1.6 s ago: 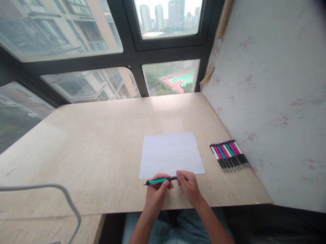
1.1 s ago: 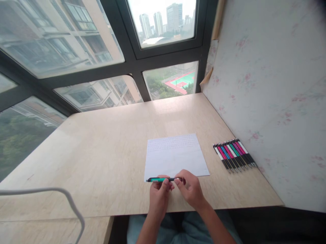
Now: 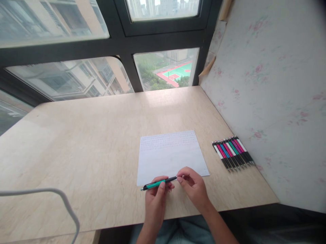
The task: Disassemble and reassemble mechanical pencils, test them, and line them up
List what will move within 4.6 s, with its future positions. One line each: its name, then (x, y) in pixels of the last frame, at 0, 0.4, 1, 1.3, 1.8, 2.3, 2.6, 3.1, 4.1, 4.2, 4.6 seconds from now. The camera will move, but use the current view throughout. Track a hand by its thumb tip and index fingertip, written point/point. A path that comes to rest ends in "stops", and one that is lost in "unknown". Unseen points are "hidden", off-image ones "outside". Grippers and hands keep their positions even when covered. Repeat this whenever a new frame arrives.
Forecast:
green pen barrel with clip: (155, 184) (151, 179) (147, 177) (147, 176) (154, 174) (148, 173) (148, 174) (156, 176) stops
small silver pen tip cone: (180, 176) (179, 177) (169, 157) (166, 150) stops
black rubber grip sleeve: (171, 179) (169, 177) (165, 174) (165, 174) (171, 178) (179, 158) (167, 154) stops
black lower barrel tube: hidden hidden hidden hidden hidden (163, 174) (163, 175) (168, 179) (172, 175) (172, 175) (169, 175)
left hand: (164, 183)/(166, 179) (161, 179)/(163, 177) (155, 175)/(158, 174) (156, 176)/(159, 173) (161, 177)/(163, 175) (156, 175)/(157, 172) (155, 175)/(157, 173) (160, 178)/(162, 173) stops
right hand: (180, 178)/(179, 179) (181, 178)/(181, 179) (167, 152)/(165, 152) (167, 153)/(164, 151) (172, 177)/(173, 183) (179, 162)/(179, 160) (170, 152)/(171, 152) (173, 177)/(174, 187) (175, 177)/(174, 168) (175, 176)/(175, 163) (175, 175)/(173, 169)

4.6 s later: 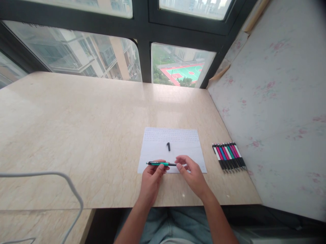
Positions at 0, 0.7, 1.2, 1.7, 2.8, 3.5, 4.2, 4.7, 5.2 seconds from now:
black lower barrel tube: (173, 165) (188, 158) (175, 145) (171, 148) stops
thin dark pen refill: hidden (168, 163) (168, 162) (171, 163) (170, 164) (178, 150) stops
small metal spring: hidden (175, 162) (176, 163) (177, 164) (173, 150) (173, 150) (173, 150) (173, 150) hidden
small white plastic click piece: hidden hidden hidden hidden hidden hidden hidden (183, 147) (183, 140)
left hand: (163, 166)/(163, 162) (156, 163)/(157, 161) (156, 163)/(157, 161) (160, 163)/(161, 161) (159, 163)/(159, 161) (158, 163)/(160, 161) (168, 169)/(167, 166) (163, 165)/(163, 162) (168, 168)/(167, 166)
right hand: (179, 166)/(176, 161) (192, 162)/(191, 159) (176, 148)/(176, 148) (179, 165)/(178, 166) (174, 164)/(172, 168) (180, 154)/(180, 153) (173, 166)/(169, 170) (184, 150)/(180, 148) (174, 165)/(170, 166)

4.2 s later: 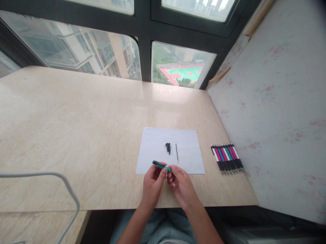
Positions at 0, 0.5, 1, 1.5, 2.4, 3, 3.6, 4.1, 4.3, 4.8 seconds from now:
green pen barrel with clip: (161, 166) (158, 164) (161, 166) (168, 170) (160, 164) (163, 163) (185, 152) (182, 150) stops
small white plastic click piece: hidden (182, 148) (183, 141) (183, 141) hidden hidden hidden hidden hidden hidden
left hand: (167, 170)/(166, 167) (162, 166)/(161, 163) (167, 169)/(166, 167) (170, 174)/(172, 174) (164, 168)/(164, 168) (167, 170)/(167, 170) (172, 173)/(174, 176) (173, 175)/(175, 177) (172, 174)/(173, 180) (175, 178)/(171, 188)
right hand: (172, 167)/(168, 171) (183, 151)/(179, 149) (173, 166)/(169, 166) (172, 170)/(170, 171) (184, 143)/(182, 142) (176, 158)/(173, 156) (186, 150)/(186, 155) (192, 163)/(193, 174) (192, 173)/(198, 186) (190, 171)/(195, 183)

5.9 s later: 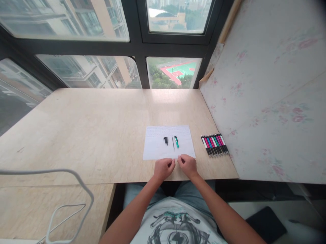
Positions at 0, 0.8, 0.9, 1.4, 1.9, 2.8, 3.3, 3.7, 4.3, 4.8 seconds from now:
green pen barrel with clip: (177, 142) (177, 142) (177, 142) (177, 142) (178, 141) (158, 148) (159, 152) stops
small white plastic click piece: hidden hidden hidden hidden hidden hidden (174, 138) (167, 155) (166, 157) hidden
left hand: (174, 161)/(170, 170) (161, 164)/(156, 173) (161, 164)/(156, 172) (161, 164)/(156, 172) (160, 161)/(162, 162) (161, 150)/(162, 152) (161, 153)/(161, 155) stops
right hand: (180, 157)/(182, 165) (185, 162)/(187, 171) (185, 162)/(187, 171) (184, 161)/(186, 171) (178, 145)/(180, 142) (176, 142)/(175, 143) (175, 140)/(174, 141) (170, 154)/(170, 156) (168, 158)/(167, 158) (172, 153)/(172, 155)

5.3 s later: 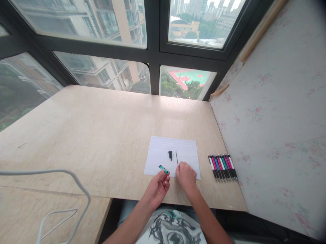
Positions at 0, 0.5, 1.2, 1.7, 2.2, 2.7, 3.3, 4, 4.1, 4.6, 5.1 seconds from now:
green pen barrel with clip: (164, 169) (162, 168) (157, 164) (156, 165) (160, 169) (159, 168) (157, 168) (154, 164) (154, 164) (157, 165) (154, 166)
thin dark pen refill: (177, 159) (175, 158) (174, 169) (173, 170) (172, 172) (169, 171) (167, 171) (164, 164) (164, 164) (167, 167) (165, 167)
small metal spring: hidden hidden hidden hidden hidden hidden (174, 158) (176, 167) (175, 167) (172, 167) hidden
left hand: (164, 171)/(164, 172) (165, 170)/(164, 171) (159, 166)/(158, 166) (159, 166)/(157, 166) (165, 171)/(163, 171) (162, 170)/(161, 170) (160, 170)/(159, 170) (157, 165)/(156, 164) (157, 165)/(156, 164) (160, 167)/(159, 167) (158, 167)/(157, 167)
right hand: (179, 167)/(180, 169) (180, 163)/(180, 165) (183, 172)/(179, 173) (182, 173)/(178, 173) (178, 173)/(175, 171) (178, 161)/(176, 159) (176, 159)/(174, 158) (178, 167)/(177, 168) (178, 167)/(177, 168) (174, 169)/(172, 170) (173, 162)/(174, 152)

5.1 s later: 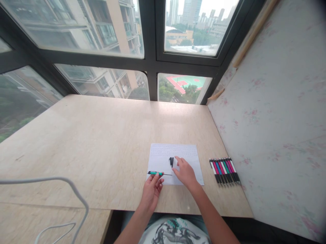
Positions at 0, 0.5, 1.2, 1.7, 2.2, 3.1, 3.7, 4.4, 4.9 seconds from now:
green pen barrel with clip: (155, 174) (154, 174) (155, 173) (161, 177) (161, 178) (164, 176) stops
black lower barrel tube: (173, 162) (177, 162) (180, 176) (176, 178) stops
left hand: (159, 174)/(158, 174) (158, 176)/(157, 175) (158, 174)/(157, 173) (165, 179)/(163, 177) (166, 179)/(163, 178) (169, 179)/(166, 178) (166, 177)/(163, 177) (167, 178)/(165, 176) (168, 178)/(166, 176)
right hand: (175, 169)/(175, 158) (177, 168)/(176, 159) (185, 178)/(181, 177) (178, 179)/(175, 178) (178, 177)/(177, 184) (179, 178)/(178, 177) (179, 176)/(178, 184) (176, 178)/(176, 180) (177, 175)/(178, 186)

